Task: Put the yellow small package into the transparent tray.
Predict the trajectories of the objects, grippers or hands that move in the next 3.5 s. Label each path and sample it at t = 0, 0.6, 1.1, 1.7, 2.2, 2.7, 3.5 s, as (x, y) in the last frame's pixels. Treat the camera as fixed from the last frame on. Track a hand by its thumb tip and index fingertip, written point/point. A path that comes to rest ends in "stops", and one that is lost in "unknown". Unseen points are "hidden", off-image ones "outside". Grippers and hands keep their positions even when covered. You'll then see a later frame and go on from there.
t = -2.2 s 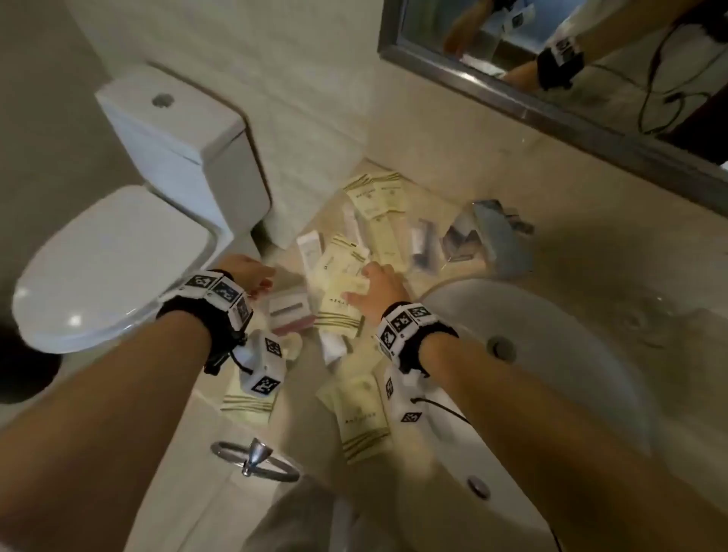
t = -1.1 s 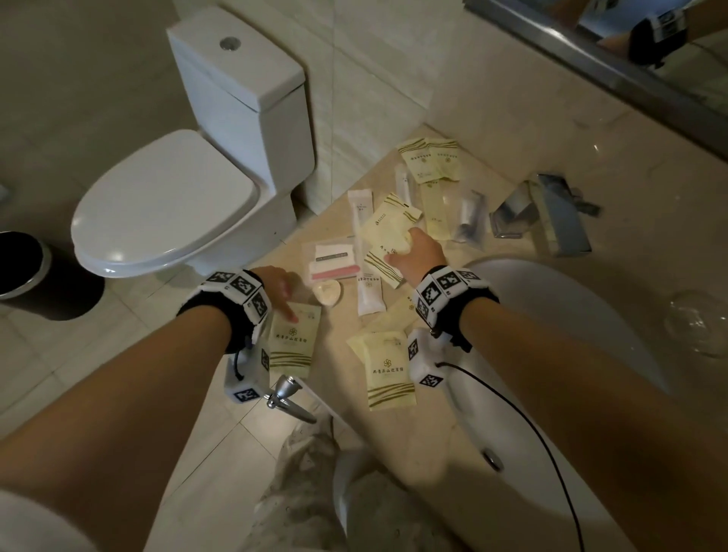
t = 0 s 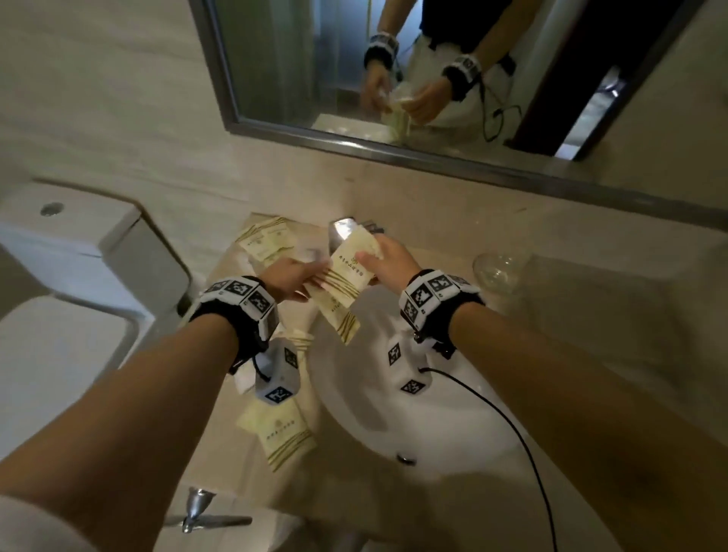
small yellow packet: (349, 264) (497, 301) (496, 312) (491, 307) (528, 325) (546, 339) (547, 362)
small yellow packet: (336, 313) (509, 337) (517, 345) (512, 341) (537, 361) (552, 376) (539, 340)
transparent tray: (603, 319) (603, 319) (603, 319) (595, 314) (605, 363) (594, 370) (594, 370)
left hand: (328, 267)/(326, 283) (513, 296)/(512, 309) (522, 305)/(517, 317) (519, 300)/(516, 312) (554, 320)/(545, 333) (576, 332)/(565, 344) (556, 308)/(552, 320)
right hand: (358, 253)/(358, 243) (587, 345)/(577, 349) (622, 329)/(576, 347) (638, 341)/(582, 334) (589, 390)/(592, 383) (604, 398)/(607, 407) (591, 378)/(590, 376)

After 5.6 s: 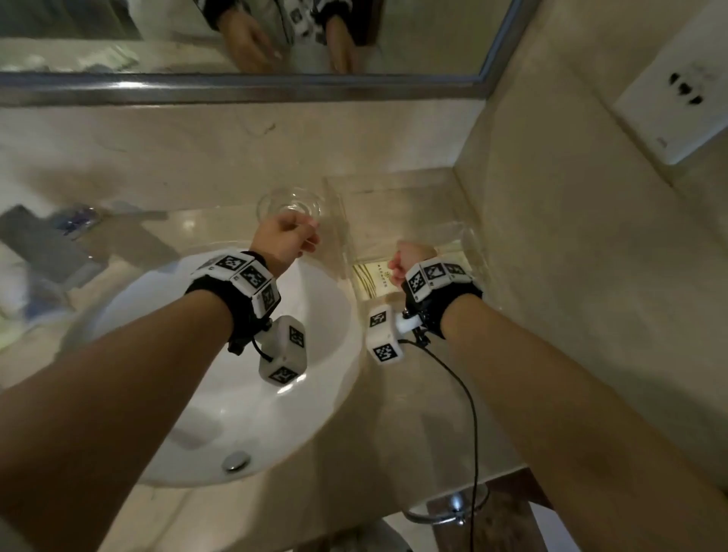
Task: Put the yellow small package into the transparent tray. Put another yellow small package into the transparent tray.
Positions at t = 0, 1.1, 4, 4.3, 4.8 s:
small yellow packet: hidden outside (285, 301) (293, 299) (325, 275)
small yellow packet: hidden (49, 527) (399, 289) (387, 276) (378, 271)
left hand: (314, 222)/(318, 226) outside (302, 306)/(301, 302) (313, 301)/(310, 293) (319, 291)/(319, 281)
right hand: (394, 245)/(393, 250) outside/(12, 350) (424, 286)/(422, 286) (411, 273)/(411, 273) (407, 245)/(405, 262)

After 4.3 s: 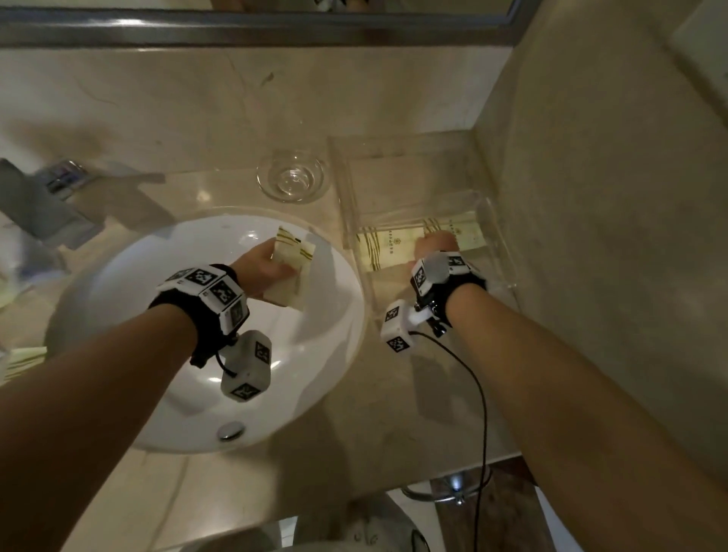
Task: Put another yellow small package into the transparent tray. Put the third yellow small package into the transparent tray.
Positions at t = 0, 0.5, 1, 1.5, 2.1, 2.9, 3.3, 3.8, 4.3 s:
small yellow packet: (289, 267) (323, 242) (344, 226) (394, 220) (457, 230) stops
left hand: (308, 269)/(307, 261) (315, 258)/(315, 248) (334, 231)/(338, 193) (359, 233)/(366, 207) (346, 220)/(351, 202) (271, 201)/(277, 184) (2, 244)/(14, 236) outside outside
right hand: (419, 245)/(419, 244) (414, 212)/(412, 232) (356, 237)/(352, 238) (388, 242)/(389, 233) (461, 254)/(468, 254) (363, 215)/(364, 223) (19, 211)/(26, 230) outside outside

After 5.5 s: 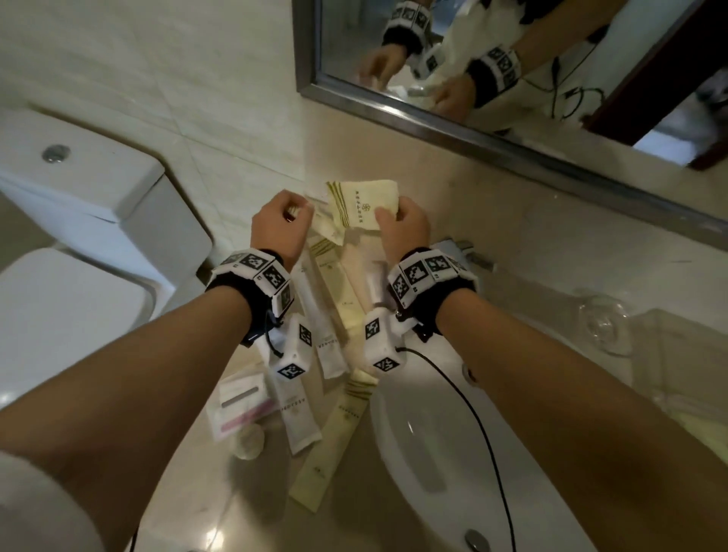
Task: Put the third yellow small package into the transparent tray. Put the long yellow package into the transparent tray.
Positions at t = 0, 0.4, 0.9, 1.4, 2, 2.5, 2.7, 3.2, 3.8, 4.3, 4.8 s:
small yellow packet: (325, 222) (467, 283) (667, 391) (668, 412) (658, 403) outside outside outside outside stops
small yellow packet: (364, 205) (514, 240) (696, 393) (701, 464) (679, 433) (707, 449) stops
left hand: (309, 202)/(311, 209) (481, 247)/(468, 255) (690, 376)/(691, 391) (673, 403)/(676, 398) (661, 410)/(651, 355) outside/(726, 406) outside (692, 435)/(708, 420) (657, 407)/(655, 389) (620, 345)/(616, 350) (366, 333)/(373, 346)
right hand: (379, 212)/(376, 215) (540, 244)/(528, 242) (719, 415)/(704, 410) outside/(723, 488) outside/(718, 448) outside outside outside outside (675, 369)/(693, 397) (422, 315)/(426, 345)

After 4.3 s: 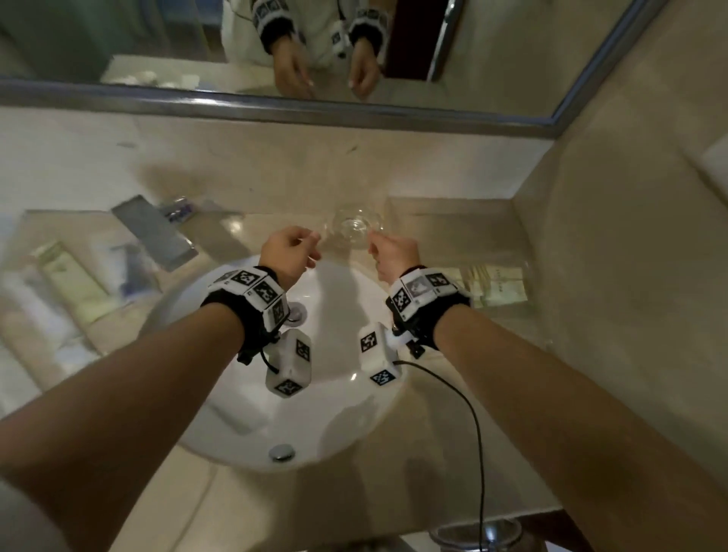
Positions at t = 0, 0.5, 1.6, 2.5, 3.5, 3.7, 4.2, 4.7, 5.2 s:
long yellow packet: (73, 281) (73, 281) (75, 261) (183, 290) (489, 318) (484, 322) (465, 324) (463, 327) (459, 331)
long yellow packet: (44, 435) (44, 435) (44, 435) (115, 368) (380, 331) (385, 322) (389, 315) (424, 289) (441, 286)
left hand: (316, 232)/(320, 239) (68, 310)/(66, 318) (19, 369)/(19, 373) (143, 378)/(129, 336) (382, 303)/(396, 291) (387, 298)/(399, 286) (392, 297)/(385, 258) (419, 277)/(407, 249) (415, 272)/(408, 248)
right hand: (365, 236)/(371, 250) (100, 270)/(100, 293) (74, 296)/(96, 294) (195, 290)/(202, 292) (544, 314)/(538, 327) (535, 314)/(533, 326) (495, 344)/(499, 344) (433, 289)/(426, 299) (478, 314)/(478, 309)

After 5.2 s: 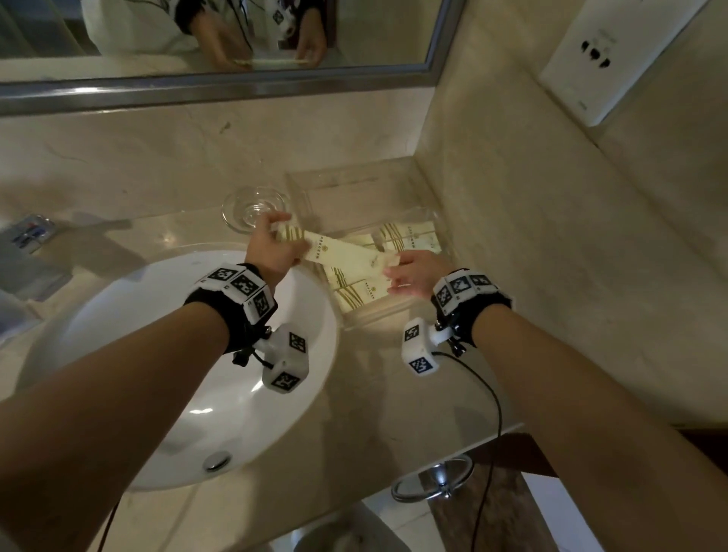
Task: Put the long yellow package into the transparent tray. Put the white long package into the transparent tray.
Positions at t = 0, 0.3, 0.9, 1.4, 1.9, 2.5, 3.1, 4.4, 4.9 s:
long yellow packet: (338, 253) (379, 267) (373, 290) stops
long white packet: outside outside outside outside outside outside outside (314, 273) (378, 278)
long white packet: outside outside outside outside outside outside outside (264, 323) (304, 308)
left hand: (308, 244)/(295, 220) (334, 274)/(336, 267) (290, 271)/(290, 269) (134, 286)/(132, 286) outside outside outside (264, 279)/(256, 278) (311, 263)/(308, 263)
right hand: (382, 273)/(382, 267) (414, 258)/(409, 254) (430, 284)/(441, 284) (218, 266)/(213, 273) outside outside outside (370, 260)/(374, 266) (429, 261)/(427, 263)

